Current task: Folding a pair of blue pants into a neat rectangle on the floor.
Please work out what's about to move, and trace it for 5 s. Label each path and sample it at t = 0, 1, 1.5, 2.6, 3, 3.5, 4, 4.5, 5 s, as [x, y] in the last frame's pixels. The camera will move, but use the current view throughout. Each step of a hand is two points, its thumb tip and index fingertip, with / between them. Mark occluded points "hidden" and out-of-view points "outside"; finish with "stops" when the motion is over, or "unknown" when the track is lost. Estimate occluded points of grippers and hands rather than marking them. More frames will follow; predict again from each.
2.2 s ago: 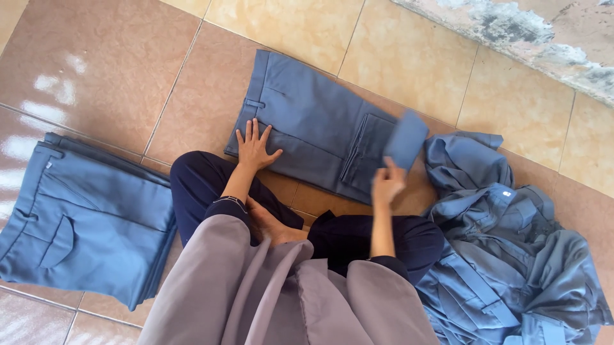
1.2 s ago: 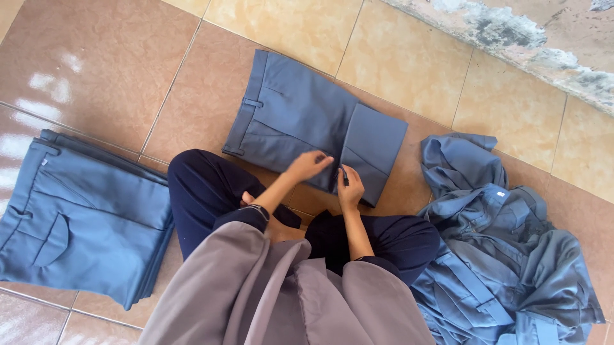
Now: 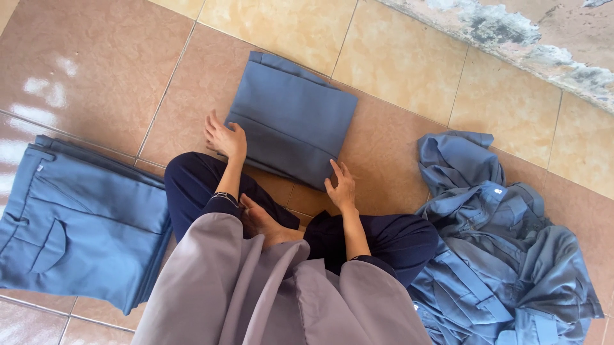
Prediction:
blue pants: [291, 120] [291, 123] [290, 112] [295, 115] [335, 130] [335, 128] [334, 131] [333, 131] [329, 133]
left hand: [229, 124]/[213, 110] [280, 165]/[289, 152] [273, 147]/[271, 129] [297, 187]/[296, 174] [281, 165]/[285, 158] [291, 169]/[291, 165] [285, 156]/[275, 149] [292, 151]/[287, 148] [285, 157]/[275, 154]
right hand: [326, 179]/[331, 159] [305, 193]/[305, 191] [337, 167]/[336, 145] [340, 160]/[337, 153] [328, 192]/[335, 183] [356, 183]/[366, 175] [351, 177]/[362, 182] [353, 172]/[358, 170] [346, 180]/[354, 181]

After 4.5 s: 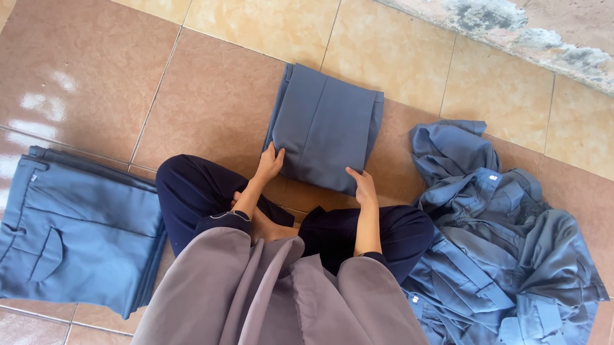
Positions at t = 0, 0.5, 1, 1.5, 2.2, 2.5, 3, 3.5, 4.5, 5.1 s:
blue pants: [324, 127] [322, 130] [323, 130] [323, 130] [322, 132] [323, 132] [323, 134] [365, 103] [334, 125] [328, 133]
left hand: [284, 149]/[279, 147] [278, 156]/[268, 154] [282, 159]/[268, 158] [282, 160]/[267, 160] [280, 161]/[266, 157] [277, 160]/[264, 149] [301, 196]/[307, 156] [330, 181]/[337, 164] [279, 152]/[276, 147] [277, 145]/[272, 139]
right hand: [346, 167]/[352, 165] [341, 176]/[349, 176] [344, 176]/[351, 180] [346, 177]/[357, 177] [347, 182]/[360, 179] [357, 172]/[367, 173] [343, 167]/[358, 165] [311, 135]/[323, 127] [353, 177]/[368, 169] [361, 160]/[370, 162]

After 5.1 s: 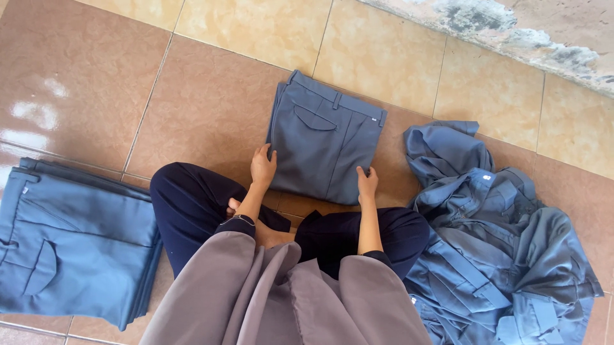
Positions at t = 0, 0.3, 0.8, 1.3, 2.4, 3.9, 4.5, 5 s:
blue pants: [324, 139] [322, 138] [321, 138] [313, 137] [313, 147] [85, 236] [23, 331] [65, 295]
left hand: [274, 152]/[269, 146] [266, 150]/[262, 145] [266, 140]/[263, 138] [259, 148]/[254, 150] [273, 149]/[263, 151] outside outside outside/[76, 343]
right hand: [358, 165]/[367, 166] [349, 173]/[359, 168] [354, 164]/[363, 158] [354, 164]/[360, 166] [343, 163]/[352, 172] [181, 182]/[181, 169] [90, 255]/[95, 237] [125, 252]/[129, 233]

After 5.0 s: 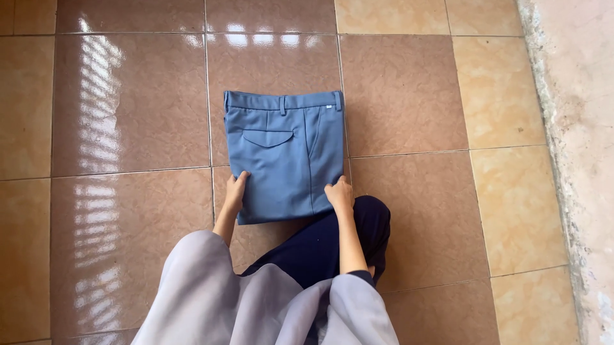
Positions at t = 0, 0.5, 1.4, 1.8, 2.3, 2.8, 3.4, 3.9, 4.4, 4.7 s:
left hand: [248, 171]/[244, 173] [241, 126]/[237, 129] [281, 154]/[260, 128] [287, 164]/[270, 143] [287, 165]/[274, 147] [343, 159]/[332, 136] [440, 217]/[442, 190] [495, 327]/[511, 303] outside outside
right hand: [329, 186]/[339, 181] [332, 183]/[340, 174] [307, 165]/[323, 143] [300, 175]/[314, 157] [307, 174]/[318, 156] [358, 183]/[380, 160] [465, 263]/[505, 261] outside outside outside

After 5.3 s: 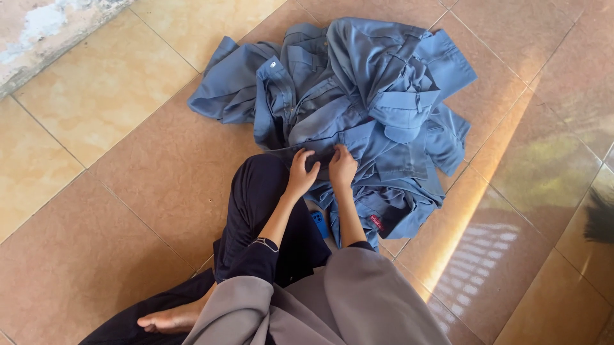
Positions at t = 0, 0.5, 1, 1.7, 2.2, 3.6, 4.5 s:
blue pants: [393, 75] [395, 76] [360, 109] [358, 107] [344, 128] [177, 209] [168, 219]
left hand: [320, 162]/[314, 150] [320, 162]/[318, 150] [292, 145]/[305, 151] [321, 173]/[322, 173] [304, 173]/[285, 128] [148, 251]/[130, 244] [167, 224]/[134, 224]
right hand: [338, 151]/[334, 148] [359, 112]/[371, 98] [295, 180]/[300, 196] [370, 132]/[393, 124] [352, 142]/[367, 130] [201, 221]/[194, 201] [184, 248]/[173, 220]

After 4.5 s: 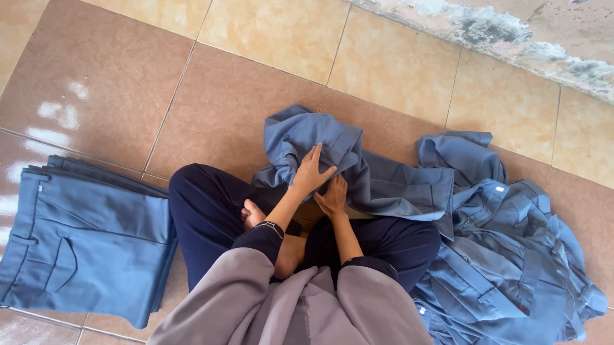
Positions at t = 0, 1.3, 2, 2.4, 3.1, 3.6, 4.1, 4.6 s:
blue pants: [338, 168] [323, 164] [326, 172] [332, 175] [329, 165] [322, 164] [322, 170] [328, 169]
left hand: [335, 170]/[319, 143] [226, 142]/[224, 124] [245, 135]/[250, 120] [307, 168]/[308, 145] [269, 150]/[296, 146] [254, 142]/[268, 161] [257, 148]/[262, 173] [287, 150]/[289, 174]
right hand: [312, 190]/[329, 168] [392, 178]/[389, 158] [351, 203]/[349, 183] [313, 165]/[310, 157] [316, 163]/[317, 151] [319, 169]/[313, 155] [364, 140]/[356, 147] [311, 146]/[310, 153]

